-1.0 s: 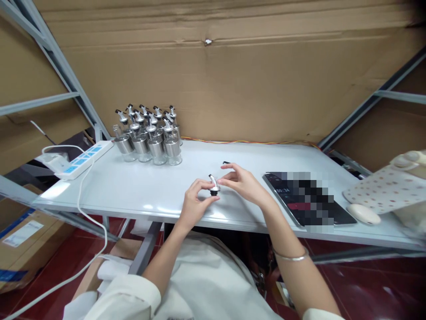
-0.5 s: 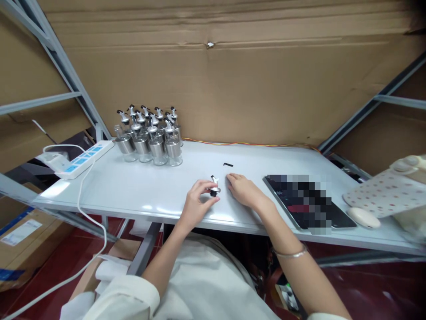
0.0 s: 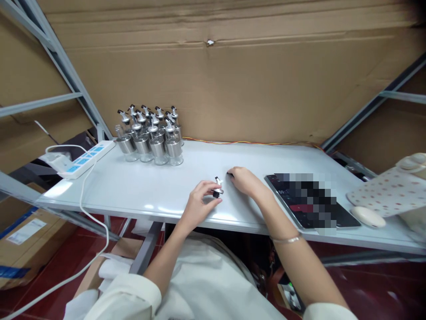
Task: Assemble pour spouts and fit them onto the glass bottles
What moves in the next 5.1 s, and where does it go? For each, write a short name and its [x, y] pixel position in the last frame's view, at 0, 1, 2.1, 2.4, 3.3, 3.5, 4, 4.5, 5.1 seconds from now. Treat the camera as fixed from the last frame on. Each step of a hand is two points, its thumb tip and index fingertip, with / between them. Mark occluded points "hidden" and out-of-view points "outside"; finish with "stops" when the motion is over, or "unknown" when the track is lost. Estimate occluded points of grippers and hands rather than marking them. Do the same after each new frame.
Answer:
silver pour spout: [218, 188] [222, 195] [217, 188] [216, 187] [215, 190] [216, 187] [218, 184] [218, 182] [227, 180]
black spout lever: [230, 174] [227, 185] [220, 181] [219, 181] [217, 183] [218, 180] [221, 178] [220, 175] [230, 172]
left hand: [220, 199]/[222, 189] [222, 206]/[223, 181] [220, 199]/[215, 179] [219, 198]/[213, 178] [218, 198]/[212, 181] [218, 196]/[212, 177] [216, 193]/[217, 183] [174, 155]/[177, 149] [123, 129]/[119, 126]
right hand: [234, 180]/[228, 179] [229, 185]/[230, 185] [217, 194]/[220, 178] [215, 198]/[216, 178] [221, 196]/[215, 183] [221, 195]/[218, 181] [217, 195]/[217, 181] [220, 194]/[221, 184] [227, 192]/[224, 181]

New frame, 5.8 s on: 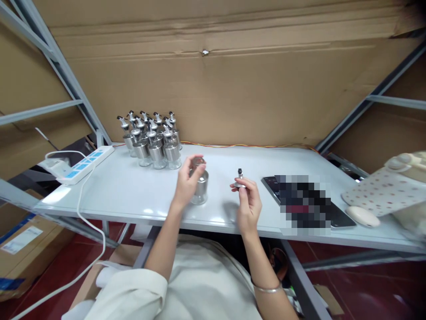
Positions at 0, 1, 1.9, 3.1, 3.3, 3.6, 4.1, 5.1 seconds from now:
silver pour spout: [240, 180] [218, 158] [217, 167] [225, 171] [223, 172] [221, 172] [141, 156] [115, 132]
black spout lever: [240, 172] [220, 151] [219, 159] [231, 163] [230, 163] [227, 162] hidden hidden
glass bottle with steel sleeve: [199, 185] [214, 193] [213, 195] [217, 199] [216, 199] [215, 199] [151, 180] [125, 152]
left hand: [203, 165]/[201, 158] [225, 182]/[213, 160] [225, 184]/[212, 167] [223, 187]/[222, 170] [223, 187]/[222, 173] [219, 187]/[218, 172] [146, 165]/[139, 152] [112, 135]/[114, 130]
right hand: [242, 188]/[236, 182] [210, 179]/[212, 165] [212, 178]/[211, 173] [221, 181]/[227, 178] [221, 182]/[224, 181] [220, 183]/[223, 176] [208, 188]/[208, 171] [188, 144]/[187, 146]

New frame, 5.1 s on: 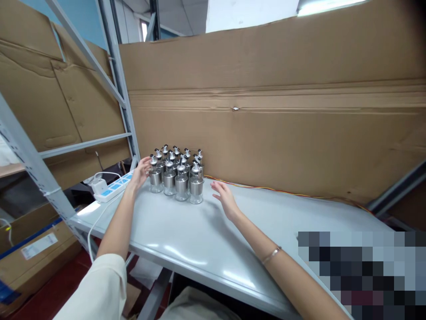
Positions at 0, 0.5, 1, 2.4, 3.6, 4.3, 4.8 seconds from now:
glass bottle with steel sleeve: [196, 188] [196, 188] [196, 188] [193, 186] [242, 255] stops
silver pour spout: [195, 169] [195, 169] [195, 169] [194, 167] [252, 230] [257, 228] [258, 230]
black spout lever: hidden hidden hidden hidden [259, 222] [264, 219] [270, 229]
small black spout cap: hidden hidden hidden hidden [249, 219] [255, 216] [261, 222]
left hand: [149, 162]/[150, 158] [152, 157]/[159, 163] [152, 162]/[159, 167] [144, 157]/[144, 154] [256, 285]/[250, 253] [255, 277]/[248, 258] [257, 278]/[250, 253]
right hand: [215, 181]/[212, 182] [210, 167]/[197, 167] [207, 168]/[205, 164] [189, 168]/[199, 161] [229, 238]/[242, 233] [234, 225]/[243, 232] [238, 226]/[245, 227]

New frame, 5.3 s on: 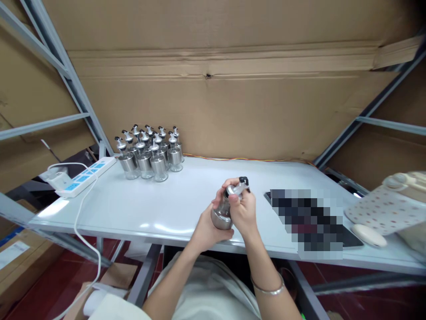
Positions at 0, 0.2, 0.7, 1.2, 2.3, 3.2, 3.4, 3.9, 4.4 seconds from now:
glass bottle with steel sleeve: [222, 216] [223, 216] [224, 215] [224, 214] [175, 167] stops
silver pour spout: [236, 188] [237, 187] [233, 182] [243, 200] [229, 198] [225, 201] [215, 193] [210, 186] [212, 194]
black spout lever: [246, 182] [246, 181] hidden hidden hidden hidden [219, 190] [213, 179] hidden
small black spout cap: [242, 180] [242, 177] [230, 174] [246, 195] [237, 194] [225, 193] [213, 187] hidden hidden
black rubber stopper: hidden [229, 194] [234, 187] [238, 202] [223, 201] [217, 207] hidden hidden hidden
left hand: [233, 234]/[229, 211] [233, 233]/[231, 208] [233, 236]/[230, 213] [236, 230]/[215, 197] [178, 165]/[173, 156] [219, 219]/[227, 208] [219, 212]/[216, 207] [222, 195]/[216, 197] [223, 204]/[213, 204]
right hand: [228, 193]/[224, 189] [235, 189]/[225, 190] [245, 175]/[224, 191] [244, 196]/[236, 197] [231, 198]/[232, 198] [219, 201]/[224, 197] [211, 199]/[214, 192] [206, 184]/[208, 184] [206, 186]/[213, 191]

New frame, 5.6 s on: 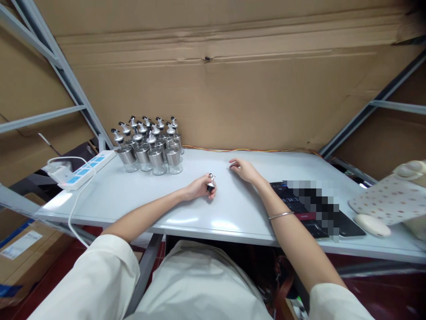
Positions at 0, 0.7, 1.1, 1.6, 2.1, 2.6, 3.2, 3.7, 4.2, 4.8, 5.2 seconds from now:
silver pour spout: [211, 183] [208, 174] [209, 176] [212, 179] [213, 175] [207, 172] [208, 173] [211, 177] [216, 173] [216, 180] [208, 169]
small black spout cap: [210, 175] [211, 170] hidden hidden hidden [227, 166] [231, 180] stops
black rubber stopper: [210, 188] [205, 182] [203, 179] [205, 182] [208, 179] [205, 179] [205, 178] [205, 178] [211, 173] [210, 179] [204, 169]
left hand: [216, 181]/[211, 182] [211, 175]/[211, 175] [214, 179]/[213, 181] [218, 181]/[217, 185] [216, 179]/[217, 179] [207, 171]/[209, 173] [210, 175]/[211, 175] [215, 180]/[210, 171] [212, 178]/[214, 172] [211, 182]/[209, 182] [204, 161]/[201, 174]
right hand: [233, 167]/[227, 163] [226, 167]/[221, 169] [216, 175]/[213, 176] [215, 173]/[220, 181] [217, 170]/[225, 178] [227, 166]/[228, 166] [231, 183]/[231, 182] [216, 174]/[221, 177] [217, 169]/[219, 173] [214, 178]/[219, 187] [208, 170]/[210, 176]

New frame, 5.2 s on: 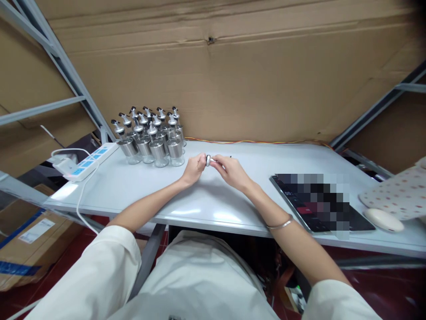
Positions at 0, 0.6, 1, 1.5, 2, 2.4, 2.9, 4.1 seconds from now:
silver pour spout: [210, 161] [212, 160] [219, 160] [232, 146] [231, 146] [217, 158] [205, 169] [203, 170]
black rubber stopper: [206, 161] [207, 160] [213, 159] [203, 153] [200, 157] stops
left hand: [207, 152]/[203, 166] [211, 151]/[208, 164] [211, 157]/[210, 161] [198, 155]/[204, 151] [195, 160]/[200, 160] [209, 166]/[210, 151] [205, 174]/[205, 167] [159, 134]/[150, 124]
right hand: [210, 162]/[213, 168] [215, 160]/[216, 164] [219, 154]/[221, 164] [235, 140]/[234, 151] [235, 141]/[233, 152] [219, 158]/[217, 163] [219, 161]/[218, 160] [229, 149]/[227, 148]

